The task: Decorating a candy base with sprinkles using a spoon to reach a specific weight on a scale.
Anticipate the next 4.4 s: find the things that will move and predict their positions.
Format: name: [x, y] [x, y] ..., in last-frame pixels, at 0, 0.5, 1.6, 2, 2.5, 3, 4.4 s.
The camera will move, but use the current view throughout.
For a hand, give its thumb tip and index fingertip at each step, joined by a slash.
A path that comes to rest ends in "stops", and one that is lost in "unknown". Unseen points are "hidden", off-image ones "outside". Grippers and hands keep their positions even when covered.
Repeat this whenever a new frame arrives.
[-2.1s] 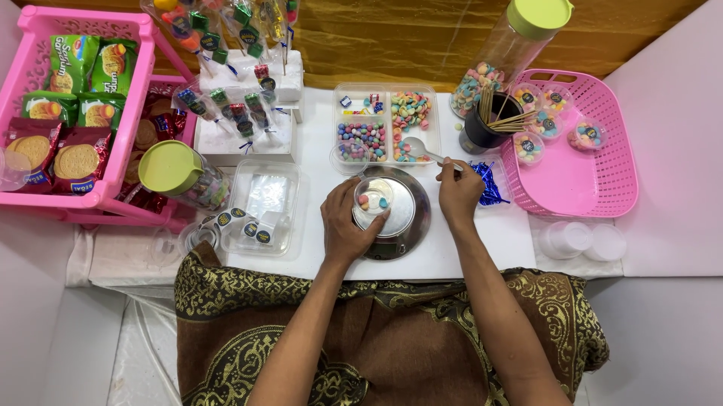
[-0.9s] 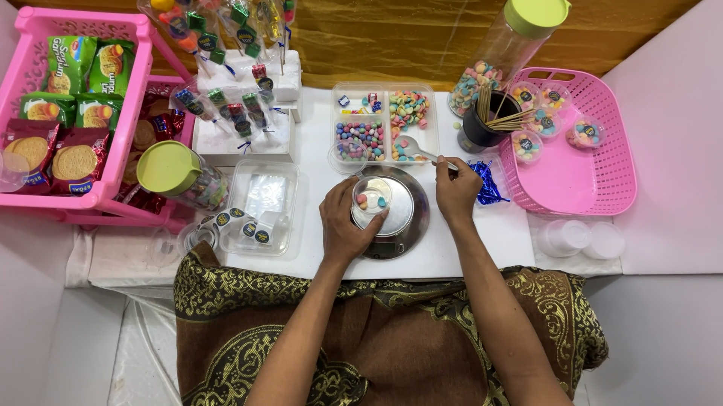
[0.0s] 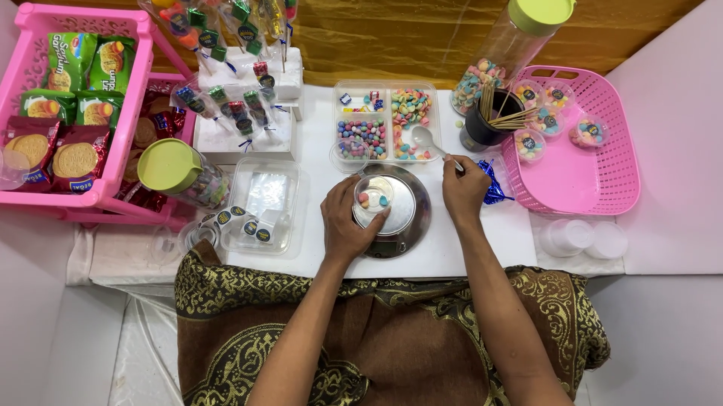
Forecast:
small grey spoon: [435, 148] [433, 151] [404, 171] [455, 141] [428, 153] [438, 143] [423, 148]
right hand: [451, 159]/[446, 159] [454, 157]/[449, 156] [434, 167]/[428, 173] [479, 150]/[471, 155] [446, 155]/[441, 158] [454, 152]/[450, 152] [436, 157]/[435, 156]

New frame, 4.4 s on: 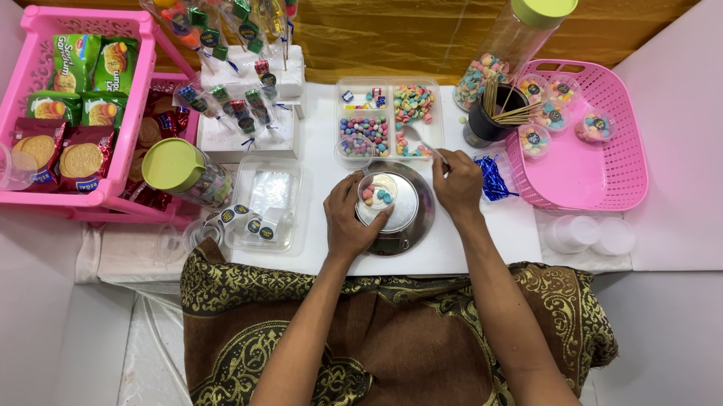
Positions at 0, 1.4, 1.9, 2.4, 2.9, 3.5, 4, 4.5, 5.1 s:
small grey spoon: [425, 145] [432, 140] [421, 145] [430, 140] [414, 164] [428, 146] [431, 143] [430, 145] [423, 148]
right hand: [438, 154]/[436, 153] [448, 152]/[446, 149] [434, 150]/[432, 156] [454, 148]/[445, 152] [449, 155]/[442, 167] [446, 150]/[447, 153] [446, 150]/[446, 153] [452, 150]/[445, 156] [440, 154]/[439, 158]

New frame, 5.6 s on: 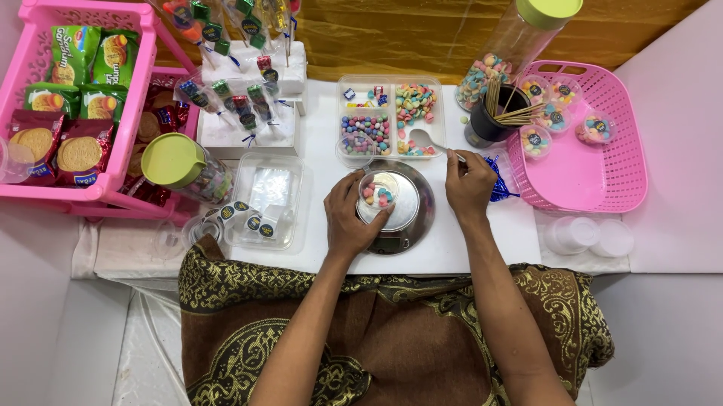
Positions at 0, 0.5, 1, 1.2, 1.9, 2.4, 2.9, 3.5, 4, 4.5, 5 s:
small grey spoon: [435, 145] [437, 140] [430, 99] [437, 128] [430, 135] [443, 138] [429, 141] [441, 142] stops
right hand: [453, 149]/[452, 153] [449, 147]/[449, 145] [435, 113]/[437, 102] [434, 137]/[437, 127] [439, 143]/[438, 135] [459, 140]/[456, 139] [441, 149]/[439, 145] [457, 144]/[451, 141] [453, 146]/[447, 142] [457, 145]/[450, 144] [462, 144]/[455, 142]

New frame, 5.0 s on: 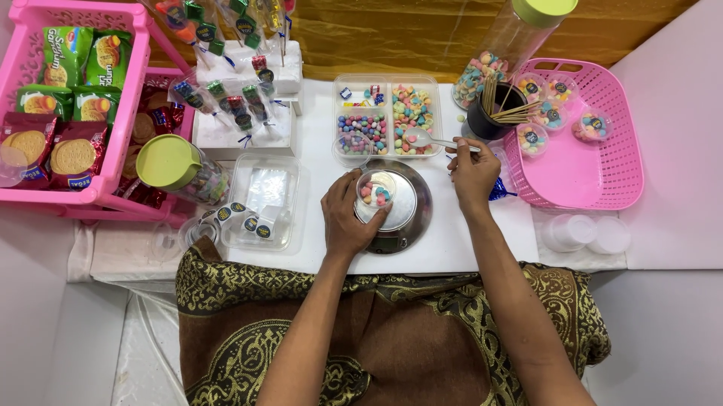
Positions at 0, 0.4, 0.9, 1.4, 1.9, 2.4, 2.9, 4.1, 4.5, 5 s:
small grey spoon: [437, 142] [437, 142] [422, 152] [409, 162] [440, 138] [438, 140] [434, 144] [412, 144] [442, 135] [425, 134]
right hand: [462, 143]/[454, 141] [463, 142]/[456, 141] [455, 145]/[446, 145] [437, 158]/[431, 154] [452, 145]/[452, 142] [453, 142]/[451, 140] [456, 145]/[449, 145] [442, 145]/[433, 144] [466, 140]/[458, 138] [449, 140]/[443, 136]

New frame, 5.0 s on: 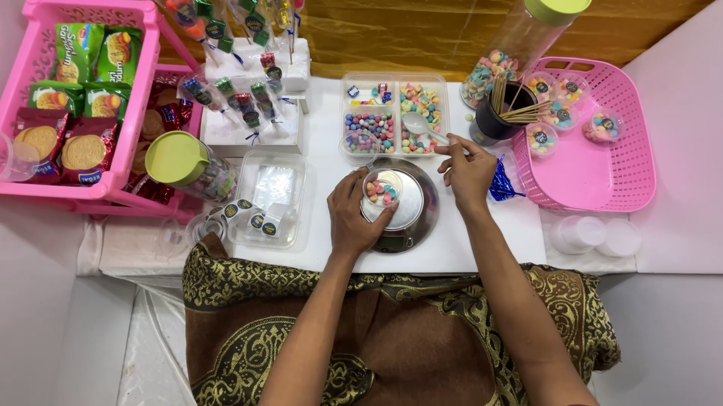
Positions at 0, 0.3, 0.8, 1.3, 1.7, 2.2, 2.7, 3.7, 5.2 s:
small grey spoon: [432, 134] [436, 129] [406, 142] [426, 132] [449, 125] [439, 131] [442, 138] [447, 139] [453, 133]
right hand: [455, 140]/[450, 136] [457, 140]/[452, 133] [422, 158]/[413, 151] [441, 152]/[431, 147] [463, 139]/[461, 130] [449, 145]/[447, 138] [457, 144]/[454, 140] [477, 146]/[467, 142] [471, 142]/[468, 139]

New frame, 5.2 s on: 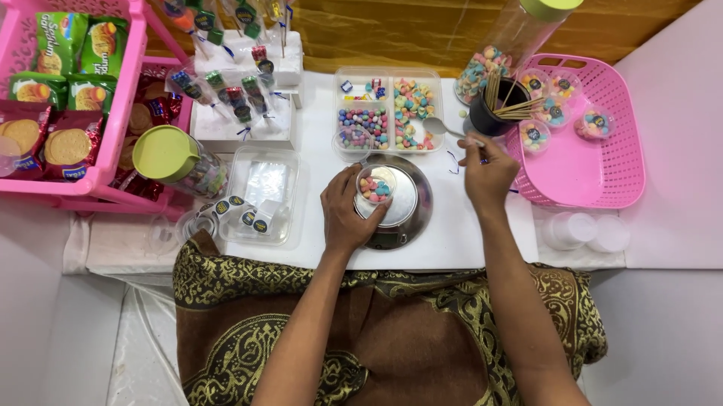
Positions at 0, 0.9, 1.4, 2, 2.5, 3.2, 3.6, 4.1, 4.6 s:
small grey spoon: [451, 132] [436, 141] [442, 137] [441, 141] [442, 137] [437, 138] [413, 164] [435, 144] [431, 140]
right hand: [468, 142]/[465, 139] [456, 146]/[450, 151] [466, 145]/[456, 149] [460, 146]/[455, 151] [467, 144]/[459, 149] [470, 142]/[460, 148] [444, 163]/[442, 162] [456, 147]/[454, 149] [450, 147]/[450, 146]

